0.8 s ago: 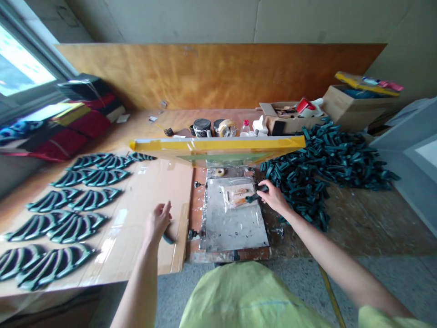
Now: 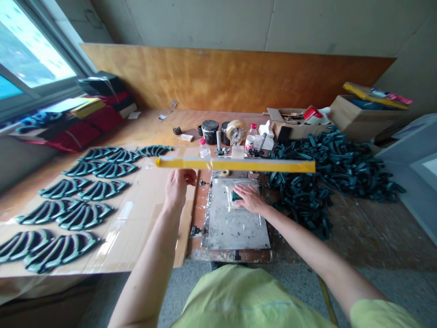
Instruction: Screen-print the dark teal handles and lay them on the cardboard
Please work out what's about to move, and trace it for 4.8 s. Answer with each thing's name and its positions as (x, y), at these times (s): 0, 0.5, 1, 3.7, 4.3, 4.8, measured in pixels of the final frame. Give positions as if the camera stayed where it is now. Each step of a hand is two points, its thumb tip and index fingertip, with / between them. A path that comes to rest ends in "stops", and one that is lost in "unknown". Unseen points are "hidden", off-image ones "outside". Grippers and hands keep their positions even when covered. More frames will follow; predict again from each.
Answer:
aluminium screen-printing frame with green mesh: (236, 165) (231, 213) stops
small squeegee: (238, 153) (236, 170) (237, 189) (239, 166) (240, 196) (239, 192)
dark teal handle: (239, 195) hidden hidden (159, 230) stops
left hand: (180, 163)/(193, 172) (204, 211)/(198, 203) (203, 212)/(201, 206) (194, 202)/(198, 200) (202, 213)/(201, 206) (202, 212)/(200, 206)
right hand: (240, 198)/(237, 190) (239, 177)/(237, 171) (245, 193)/(242, 195) (262, 177)/(258, 171) (249, 197)/(243, 200) (243, 197)/(237, 195)

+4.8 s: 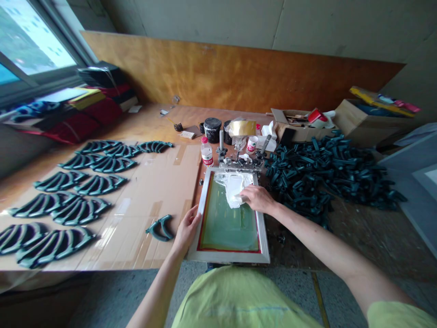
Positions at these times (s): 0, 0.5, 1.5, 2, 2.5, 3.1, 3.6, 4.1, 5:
aluminium screen-printing frame with green mesh: (230, 214) (237, 184) (233, 155) (233, 155) (231, 215) (230, 214) (231, 215) (239, 164) (232, 154)
small squeegee: (240, 195) (243, 165) (243, 165) (243, 165) (243, 165) (242, 196) (237, 185) hidden hidden
dark teal handle: hidden hidden (300, 202) (242, 198) hidden hidden hidden (242, 197) (140, 251)
left hand: (201, 213)/(199, 207) (174, 170)/(195, 174) (152, 237)/(151, 250) (176, 158)/(187, 162) (197, 213)/(197, 207) (201, 217)/(200, 212) (201, 217)/(199, 209) (183, 159)/(196, 164) (145, 248)/(148, 252)
right hand: (243, 199)/(238, 197) (267, 170)/(268, 171) (296, 210)/(297, 205) (246, 201)/(238, 199) (259, 176)/(257, 167) (249, 200)/(246, 202) (239, 189)/(235, 183) (254, 188)/(255, 185) (291, 210)/(288, 207)

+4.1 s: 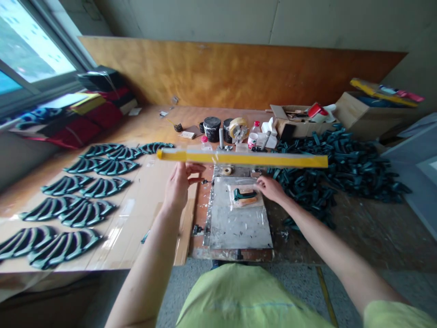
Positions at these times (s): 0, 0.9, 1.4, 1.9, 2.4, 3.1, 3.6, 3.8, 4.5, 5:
aluminium screen-printing frame with green mesh: (240, 160) (233, 151) (233, 151) (236, 196) (233, 210) (234, 211) (242, 157) (245, 151) stops
small squeegee: hidden hidden hidden (242, 159) (239, 182) (238, 182) hidden hidden hidden hidden
dark teal handle: (244, 194) (147, 249) (145, 248) stops
dark teal handle: hidden (291, 203) (247, 195) hidden hidden hidden (245, 194) (243, 194) (144, 259) (138, 259)
left hand: (184, 157)/(197, 162) (151, 247)/(155, 250) (167, 192)/(171, 197) (179, 186)/(195, 188) (204, 216)/(202, 209) (203, 214)/(201, 208) (182, 157)/(198, 161) (192, 166)/(202, 167) (150, 251)/(162, 247) (144, 253)/(153, 261)
right hand: (256, 184)/(257, 181) (294, 205)/(290, 203) (252, 197)/(246, 194) (268, 180)/(262, 175) (246, 186)/(243, 186) (242, 186)/(238, 178) (259, 182)/(259, 178) (248, 197)/(247, 191) (282, 204)/(274, 206) (277, 198)/(275, 195)

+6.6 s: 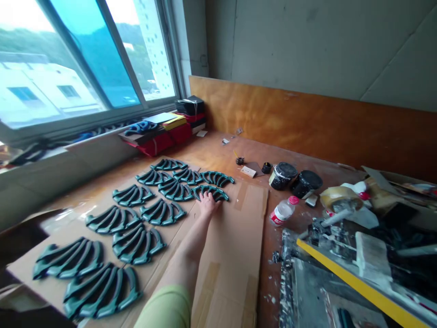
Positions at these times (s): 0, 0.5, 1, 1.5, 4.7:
aluminium screen-printing frame with green mesh: (372, 284) (372, 284) outside outside outside
small squeegee: (372, 258) (372, 258) (372, 258) (345, 285) (356, 261)
left hand: (220, 200)/(213, 195) (257, 232)/(252, 226) outside/(338, 318) outside/(282, 308) outside

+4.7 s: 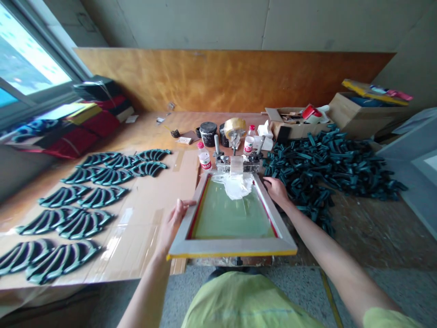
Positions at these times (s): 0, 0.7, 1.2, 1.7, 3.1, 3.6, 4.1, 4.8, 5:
aluminium screen-printing frame with green mesh: (232, 211) (230, 216) (230, 216) (234, 173) (236, 158) (231, 215) (231, 216) (233, 211) (235, 185)
small squeegee: (236, 166) (242, 200) (234, 191) (236, 159) hidden (235, 172) (238, 194) (232, 167) (232, 167)
left hand: (182, 201)/(195, 202) (203, 220)/(200, 212) (202, 219)/(197, 212) (174, 169)/(192, 173) (165, 161)/(187, 164) (200, 222)/(196, 213) (202, 221)/(200, 215) (186, 203)/(195, 202) (175, 177)/(190, 177)
right hand: (262, 182)/(259, 180) (248, 198)/(243, 203) (240, 193)/(233, 189) (256, 184)/(256, 179) (241, 204)/(236, 202) (242, 175)/(240, 165) (246, 199)/(245, 202) (248, 164)/(247, 154) (261, 175)/(260, 173)

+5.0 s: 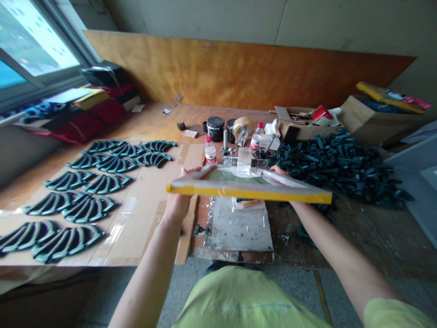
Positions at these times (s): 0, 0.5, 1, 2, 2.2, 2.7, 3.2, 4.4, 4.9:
aluminium screen-printing frame with green mesh: (244, 182) (231, 155) (231, 155) (236, 213) (234, 212) (233, 212) (236, 212) (242, 153) (242, 153)
small squeegee: (244, 159) (244, 159) (244, 159) (244, 159) (244, 173) (242, 191) (244, 168) hidden hidden
dark teal handle: (246, 200) (219, 214) (156, 236) (161, 235) stops
dark teal handle: hidden hidden (292, 203) hidden hidden hidden hidden (147, 252) (163, 246)
dark teal handle: hidden hidden hidden hidden hidden hidden hidden (295, 201) (251, 196)
left hand: (185, 169)/(199, 171) (227, 212)/(233, 219) (162, 236)/(160, 251) (203, 211)/(198, 202) (207, 213)/(200, 204) (206, 213)/(202, 205) (199, 202)/(202, 198) (150, 250)/(152, 257) (176, 194)/(177, 199)
right hand: (267, 174)/(267, 172) (231, 219)/(230, 214) (297, 205)/(292, 207) (259, 175)/(258, 164) (243, 178)/(240, 175) (248, 193)/(243, 195) (247, 169)/(242, 154) (300, 212)/(295, 207) (257, 199)/(250, 195)

